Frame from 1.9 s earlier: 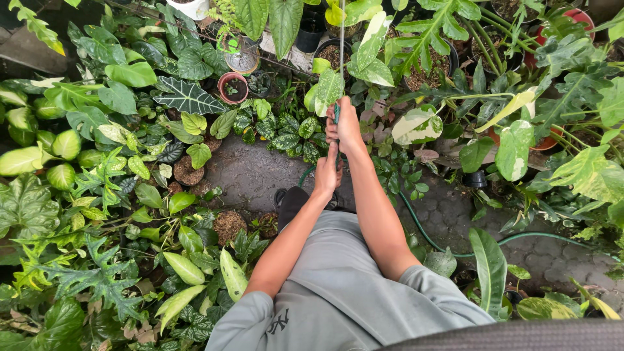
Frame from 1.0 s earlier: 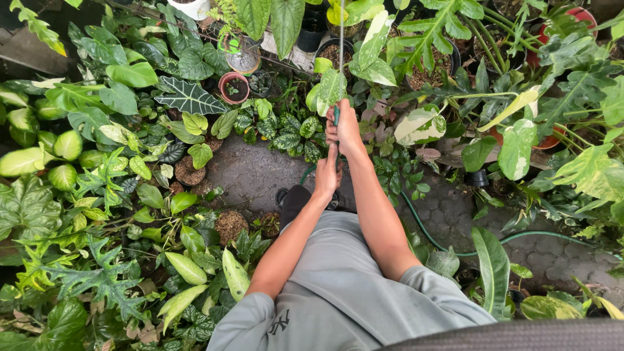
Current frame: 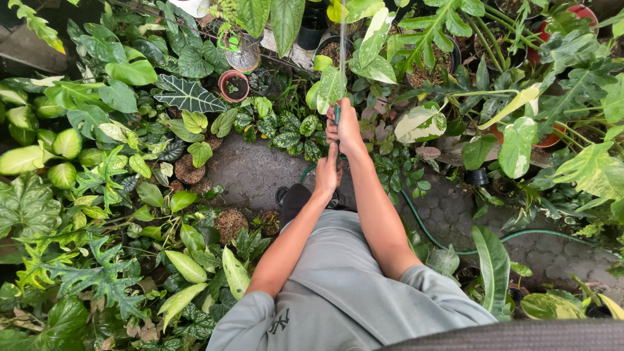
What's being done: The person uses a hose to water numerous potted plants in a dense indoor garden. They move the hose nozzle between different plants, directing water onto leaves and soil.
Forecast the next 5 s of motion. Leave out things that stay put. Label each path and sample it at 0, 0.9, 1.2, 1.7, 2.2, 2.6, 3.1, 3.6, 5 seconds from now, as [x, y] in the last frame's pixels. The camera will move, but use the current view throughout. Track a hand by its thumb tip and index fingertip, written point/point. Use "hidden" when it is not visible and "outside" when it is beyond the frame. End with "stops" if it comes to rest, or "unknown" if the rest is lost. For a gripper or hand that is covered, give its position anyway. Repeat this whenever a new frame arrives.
green garden hose: [337, 115] [328, 116] [316, 111] [300, 104] [319, 124] [339, 122] [366, 147] [359, 145] [339, 150]
left hand: [332, 143]/[335, 169] [323, 145]/[327, 170] [310, 139]/[313, 166] [292, 132]/[293, 156] [302, 144]/[297, 168] [320, 145]/[314, 169] [344, 166]/[333, 188] [335, 158]/[320, 178] [311, 154]/[292, 169]
right hand: [340, 100]/[336, 118] [332, 100]/[327, 117] [319, 94]/[314, 111] [304, 89]/[297, 103] [329, 111]/[316, 123] [349, 109]/[335, 122] [378, 136]/[362, 146] [373, 136]/[356, 143] [357, 146]/[337, 149]

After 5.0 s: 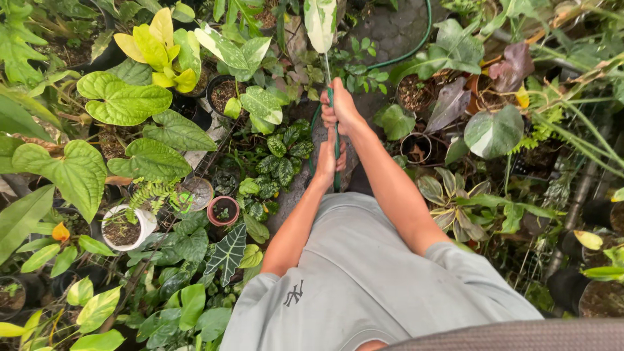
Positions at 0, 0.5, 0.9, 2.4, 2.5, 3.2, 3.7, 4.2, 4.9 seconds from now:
green garden hose: [331, 100] [332, 102] [329, 103] [328, 103] [332, 114] [331, 129] [321, 123] [309, 133] [332, 121]
left hand: [329, 129]/[338, 153] [324, 133]/[333, 159] [326, 134]/[337, 159] [327, 133]/[330, 159] [329, 141]/[330, 168] [327, 155]/[328, 181] [319, 150]/[323, 175] [311, 158]/[317, 182] [330, 148]/[334, 174]
right hand: [332, 81]/[331, 102] [331, 83]/[331, 103] [327, 87]/[330, 105] [329, 89]/[328, 106] [333, 99]/[330, 116] [332, 114]/[331, 131] [320, 110]/[320, 126] [307, 118]/[309, 135] [330, 107]/[331, 124]

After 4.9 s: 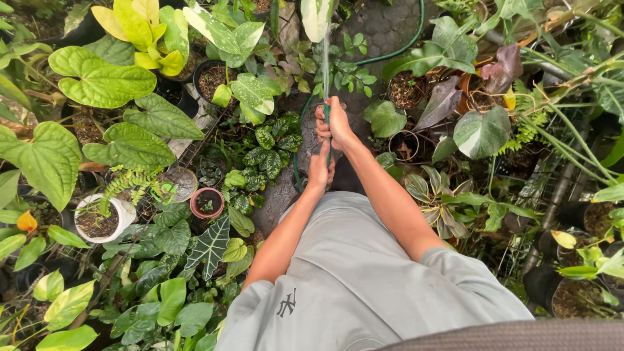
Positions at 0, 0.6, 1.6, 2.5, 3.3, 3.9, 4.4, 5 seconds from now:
green garden hose: [327, 115] [342, 107] [341, 109] [352, 100] [346, 97] [348, 102] [335, 100] [338, 103]
left hand: [324, 142]/[327, 169] [337, 134]/[336, 161] [334, 135]/[336, 162] [346, 127]/[344, 155] [338, 125]/[336, 154] [341, 128]/[338, 156] [330, 128]/[329, 155] [331, 132]/[330, 158]
right hand: [326, 100]/[326, 118] [346, 92]/[341, 110] [343, 94]/[341, 110] [355, 85]/[352, 102] [347, 81]/[344, 100] [352, 86]/[347, 104] [337, 85]/[335, 102] [340, 88]/[337, 105]

